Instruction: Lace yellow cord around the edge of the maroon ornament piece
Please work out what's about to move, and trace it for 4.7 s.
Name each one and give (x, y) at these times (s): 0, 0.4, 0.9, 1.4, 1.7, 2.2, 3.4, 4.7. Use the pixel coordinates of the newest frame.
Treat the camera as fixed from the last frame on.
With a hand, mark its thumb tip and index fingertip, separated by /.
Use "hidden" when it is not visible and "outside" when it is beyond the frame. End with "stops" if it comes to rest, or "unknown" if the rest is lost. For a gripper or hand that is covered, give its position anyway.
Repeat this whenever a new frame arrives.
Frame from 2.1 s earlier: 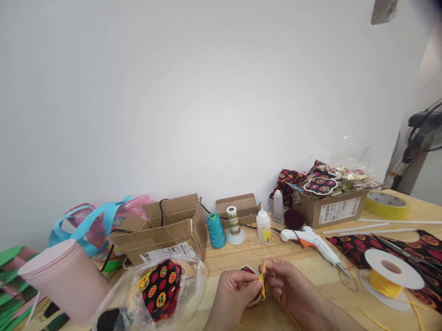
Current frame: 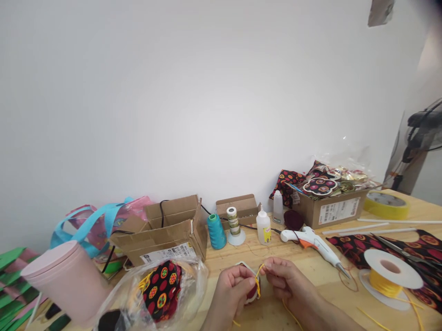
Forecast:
right hand: (265, 266)/(266, 271) (264, 266)/(266, 273) (266, 266)/(266, 276) (262, 266)/(263, 274) (259, 272)/(256, 280) (258, 273)/(261, 282) (260, 262)/(264, 275) (254, 278)/(246, 276)

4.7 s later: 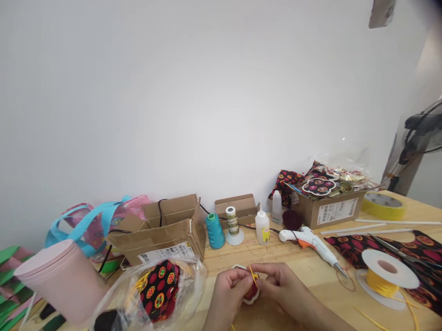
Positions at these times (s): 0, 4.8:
maroon ornament piece with white edge: (249, 286) (231, 268)
left hand: (255, 275)/(255, 284) (255, 274)/(248, 270)
right hand: (252, 278)/(245, 276) (259, 278)/(254, 282)

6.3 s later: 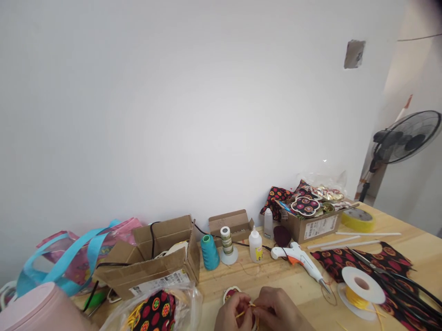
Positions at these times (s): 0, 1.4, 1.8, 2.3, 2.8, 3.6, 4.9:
left hand: (252, 305)/(252, 303) (259, 310)/(255, 315) (258, 308)/(256, 314) (260, 312)/(258, 318) (254, 305)/(255, 316) (253, 310)/(254, 308) (255, 306)/(254, 315)
right hand: (254, 308)/(253, 319) (263, 291)/(263, 300) (262, 297)/(258, 299) (263, 301)/(258, 311) (260, 303)/(256, 313) (256, 298)/(256, 307) (256, 299)/(256, 307)

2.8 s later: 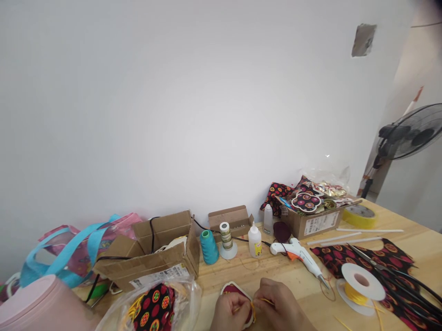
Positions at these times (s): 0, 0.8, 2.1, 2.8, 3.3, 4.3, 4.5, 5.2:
left hand: (252, 301)/(253, 311) (251, 305)/(252, 304) (253, 302)/(252, 310) (252, 300)/(251, 309) (249, 300)/(250, 299) (254, 306)/(251, 312) stops
right hand: (258, 299)/(254, 309) (254, 294)/(254, 302) (254, 295)/(254, 303) (254, 293)/(254, 303) (254, 291)/(257, 301) (252, 291)/(255, 302) (252, 293)/(254, 302) (253, 288)/(252, 300)

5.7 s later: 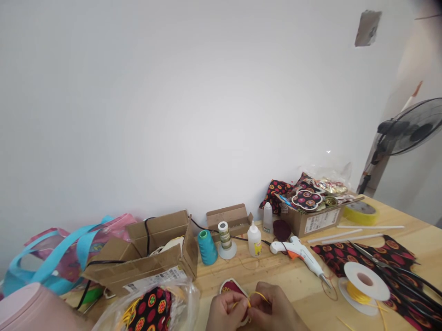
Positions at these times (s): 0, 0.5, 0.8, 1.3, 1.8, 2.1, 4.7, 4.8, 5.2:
maroon ornament piece with white edge: (233, 291) (233, 292) (237, 294) (240, 313) (247, 321) (247, 322) hidden hidden hidden
length of yellow cord: (249, 302) (251, 304) (254, 307) (258, 321) (260, 317) (260, 317) hidden hidden hidden
left hand: (249, 298)/(250, 306) (253, 300)/(250, 308) (255, 306)/(252, 312) (256, 314)/(257, 320) (257, 314)/(258, 315) (260, 317)/(258, 317) unknown
right hand: (248, 307)/(248, 317) (251, 312)/(252, 320) (254, 303)/(259, 315) outside/(252, 324) (259, 308)/(261, 318) (260, 308)/(261, 317) (266, 281)/(260, 270) (258, 296)/(251, 287) unknown

